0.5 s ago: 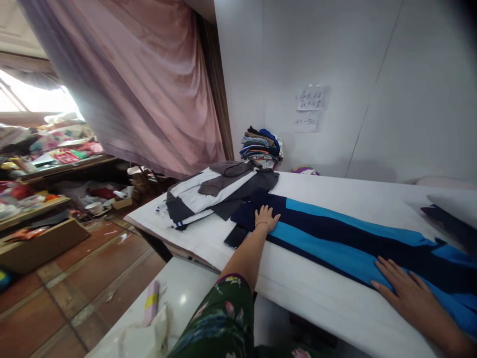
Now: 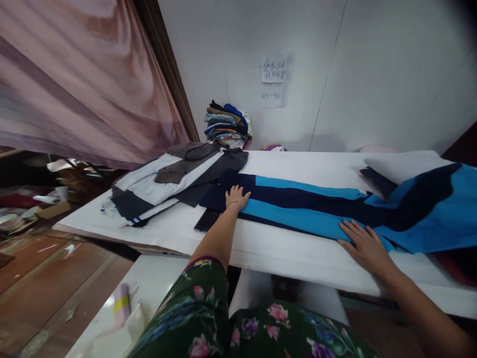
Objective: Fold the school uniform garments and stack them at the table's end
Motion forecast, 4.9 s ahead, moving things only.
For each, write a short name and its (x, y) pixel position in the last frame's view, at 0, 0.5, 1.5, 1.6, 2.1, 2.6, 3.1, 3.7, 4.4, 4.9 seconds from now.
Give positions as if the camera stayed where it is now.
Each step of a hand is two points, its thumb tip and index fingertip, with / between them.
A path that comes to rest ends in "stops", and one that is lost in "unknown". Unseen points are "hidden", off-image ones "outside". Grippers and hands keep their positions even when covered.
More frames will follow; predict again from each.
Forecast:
navy and bright blue hooded jacket: (300, 203) (295, 202) (297, 203) (295, 202) (295, 200) (295, 202) (296, 204) (296, 203) (291, 209) (295, 208)
right hand: (337, 241)/(336, 224) (342, 238)/(338, 224) (358, 228)/(345, 218) (357, 228)/(342, 220) (365, 236)/(350, 221) (364, 225)/(349, 212) (369, 244)/(356, 228) (339, 241)/(335, 225) (372, 192)/(373, 187) unknown

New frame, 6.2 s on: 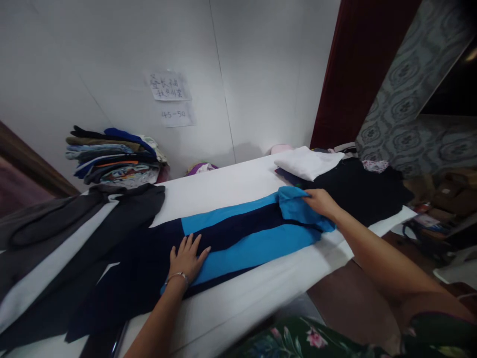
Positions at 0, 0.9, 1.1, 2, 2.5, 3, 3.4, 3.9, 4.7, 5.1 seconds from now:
navy and bright blue hooded jacket: (235, 232) (224, 238) (222, 239) (230, 237) (228, 236) (234, 243) (228, 238) (219, 243) stops
left hand: (206, 248)/(199, 235) (207, 247)/(199, 234) (214, 232)/(208, 223) (226, 205)/(229, 211) (224, 216)/(222, 217) (244, 216)/(238, 205) (246, 226)/(239, 216) (247, 229)/(240, 218) (240, 229)/(233, 219) (241, 232)/(237, 219)

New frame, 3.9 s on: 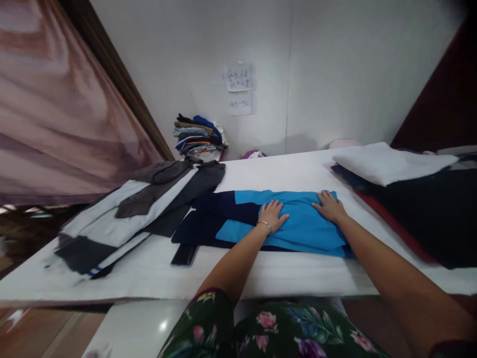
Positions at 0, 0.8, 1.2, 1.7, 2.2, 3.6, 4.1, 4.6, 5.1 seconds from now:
navy and bright blue hooded jacket: (261, 219) (261, 218) (264, 218) (262, 214) (260, 214) (298, 223) (290, 224) (291, 220) (295, 222)
left hand: (289, 215)/(283, 204) (282, 212)/(277, 202) (283, 214)/(281, 202) (271, 230)/(283, 219) (282, 237)/(284, 220) (313, 255)/(312, 235) (234, 213)/(235, 204) (225, 212)/(231, 203) (223, 219)/(229, 213)
right hand: (313, 202)/(317, 194) (323, 215)/(324, 205) (357, 229)/(354, 217) (331, 245)/(323, 232) (308, 218)/(309, 205) (365, 221)/(366, 199) (298, 226)/(292, 210) (271, 227)/(267, 215) (272, 228)/(267, 218)

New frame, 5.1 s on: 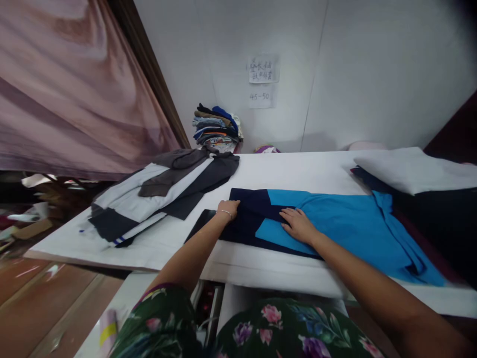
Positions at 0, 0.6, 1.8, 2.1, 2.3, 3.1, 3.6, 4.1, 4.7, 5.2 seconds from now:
navy and bright blue hooded jacket: (307, 221) (303, 224) (298, 223) (299, 223) (298, 224) (298, 222) (296, 221) (295, 218) (293, 218) (299, 222)
left hand: (234, 209)/(240, 204) (256, 200)/(253, 197) (247, 198)/(241, 198) (244, 191)/(240, 199) (243, 192)/(240, 197) (244, 195)/(239, 200) (241, 192)/(232, 192) (307, 232)/(309, 212) (307, 234)/(306, 215) (306, 236)/(305, 215)
right hand: (282, 224)/(278, 214) (286, 214)/(284, 201) (312, 197)/(310, 189) (336, 193)/(339, 195) (344, 195)/(348, 199) (309, 214)/(306, 204) (296, 223)/(295, 208) (299, 222)/(296, 208) (353, 217)/(361, 206) (310, 227)/(308, 210)

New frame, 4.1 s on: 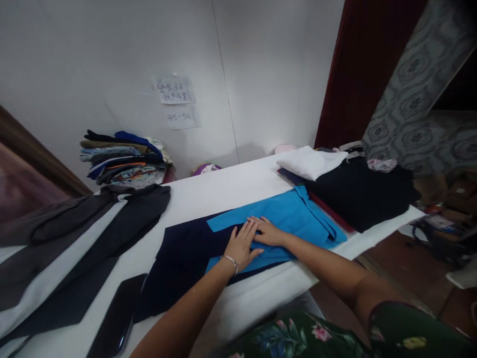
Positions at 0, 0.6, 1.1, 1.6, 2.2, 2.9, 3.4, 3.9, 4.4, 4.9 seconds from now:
navy and bright blue hooded jacket: (246, 237) (246, 237) (250, 239) (250, 237) (249, 238) (239, 235) (288, 221) (302, 223) (299, 223) (289, 221)
left hand: (259, 247)/(256, 225) (260, 249)/(255, 228) (259, 251)/(254, 229) (179, 241)/(164, 243) (181, 243)/(169, 243) (192, 198)/(185, 195) (287, 176)/(286, 173) (307, 189)/(298, 183) (301, 197)/(297, 188) (262, 216)/(258, 220)
right hand: (251, 239)/(244, 226) (290, 213)/(293, 200) (260, 241)/(255, 224) (255, 249)/(252, 231) (250, 257)/(245, 236) (248, 257)/(244, 234) unknown

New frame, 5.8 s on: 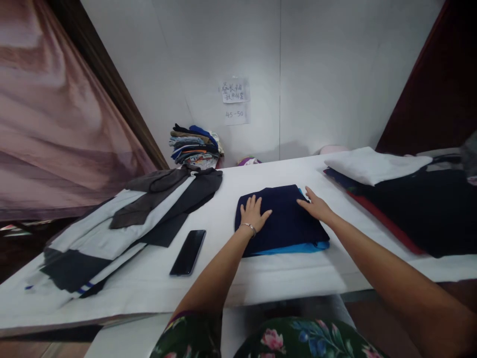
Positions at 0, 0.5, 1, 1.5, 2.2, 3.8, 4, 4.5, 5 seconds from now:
navy and bright blue hooded jacket: (279, 219) (281, 220) (281, 222) (282, 224) (279, 223) (270, 221) (268, 222) (271, 223) (276, 225)
left hand: (269, 212)/(260, 199) (276, 220)/(269, 204) (279, 221)/(270, 208) (279, 221)/(269, 208) (280, 221)/(270, 208) (233, 254)/(241, 231) (235, 232)/(232, 222) (243, 228)/(235, 219) (265, 212)/(256, 204)
right hand: (299, 200)/(306, 187) (293, 189)/(296, 186) (286, 189)/(285, 179) (280, 191)/(287, 193) (280, 212)/(282, 202) (314, 253)/(301, 232) (294, 225)/(290, 207) (285, 209)/(290, 200) (279, 197)/(284, 189)

